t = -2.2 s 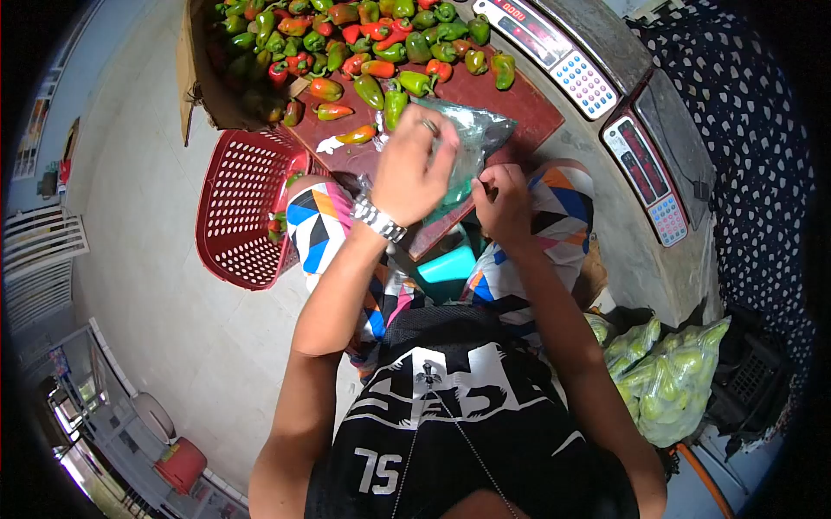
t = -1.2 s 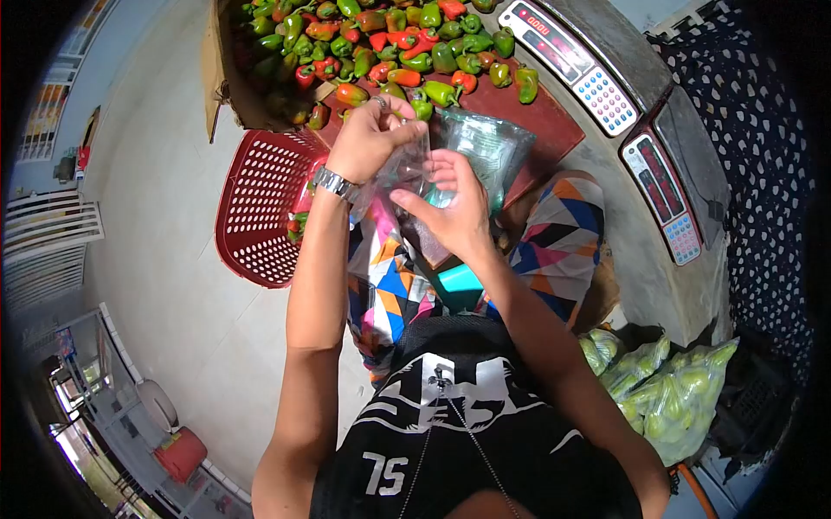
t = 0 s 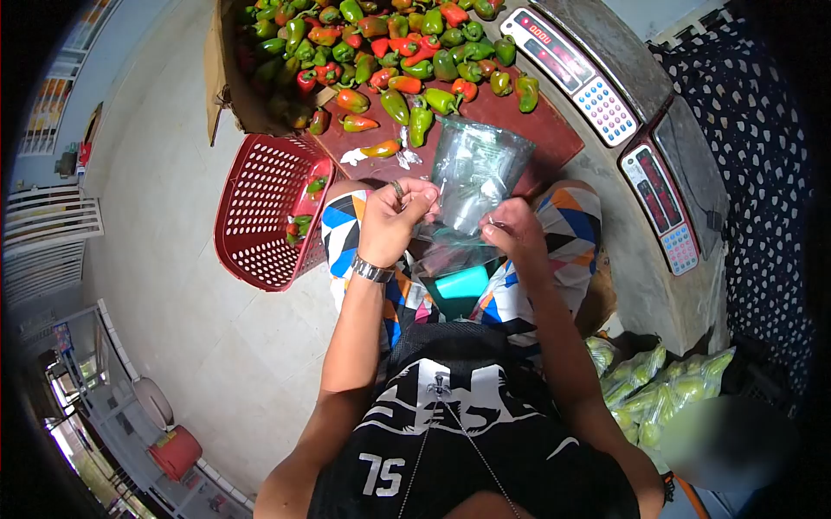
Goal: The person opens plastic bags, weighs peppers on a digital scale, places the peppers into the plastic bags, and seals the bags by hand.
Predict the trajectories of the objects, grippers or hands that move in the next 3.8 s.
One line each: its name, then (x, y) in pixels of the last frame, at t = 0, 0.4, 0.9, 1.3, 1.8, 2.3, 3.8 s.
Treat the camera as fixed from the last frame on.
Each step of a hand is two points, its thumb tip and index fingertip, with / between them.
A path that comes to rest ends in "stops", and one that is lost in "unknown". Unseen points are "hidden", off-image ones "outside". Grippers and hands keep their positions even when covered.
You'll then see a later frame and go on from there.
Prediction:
clear plastic bag: (452, 241) (449, 241) (449, 238) (448, 240) (445, 242) (445, 242) (435, 250)
left hand: (432, 192)/(435, 192) (435, 208)/(427, 214) (429, 206)/(428, 206) (433, 210)/(427, 199) (423, 203)/(416, 190) (427, 213)/(422, 199) (443, 213)/(449, 214)
right hand: (490, 226)/(493, 213) (460, 196)/(456, 194) (472, 193)/(469, 194) (471, 195)/(469, 202) (466, 203)/(468, 206) (458, 213)/(469, 214) (446, 233)/(454, 229)

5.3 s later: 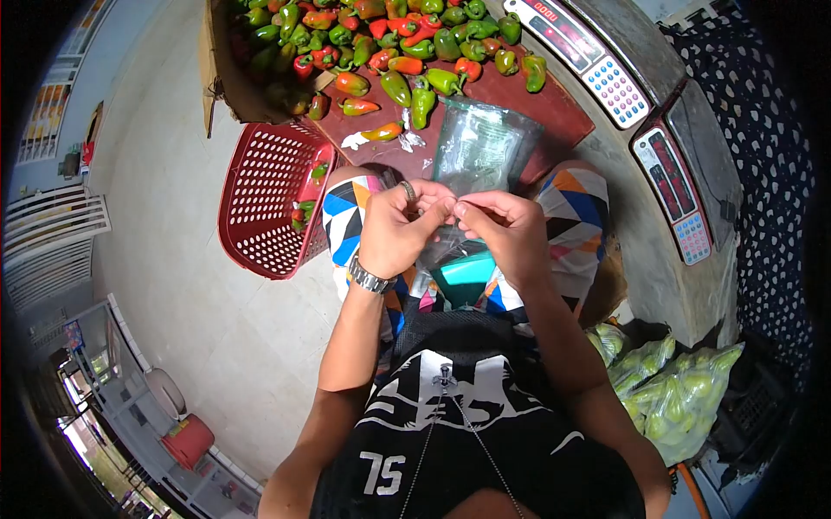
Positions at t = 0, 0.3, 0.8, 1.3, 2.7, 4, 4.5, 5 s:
clear plastic bag: (448, 247) (450, 248) (447, 240) (450, 238) (418, 188) (443, 196) stops
orange-green pepper with long stem: hidden hidden hidden hidden hidden outside (430, 22) (420, 39)
left hand: (448, 201)/(450, 200) (451, 206)/(450, 200) (433, 206)/(435, 204) (436, 211)/(433, 207) (396, 188)/(407, 163) (416, 185)/(423, 164) stops
right hand: (460, 208)/(457, 203) (465, 208)/(460, 208) (469, 207)/(465, 210) (451, 206)/(469, 196) (442, 189)/(440, 180) outside outside/(412, 9) (431, 15)/(412, 22)

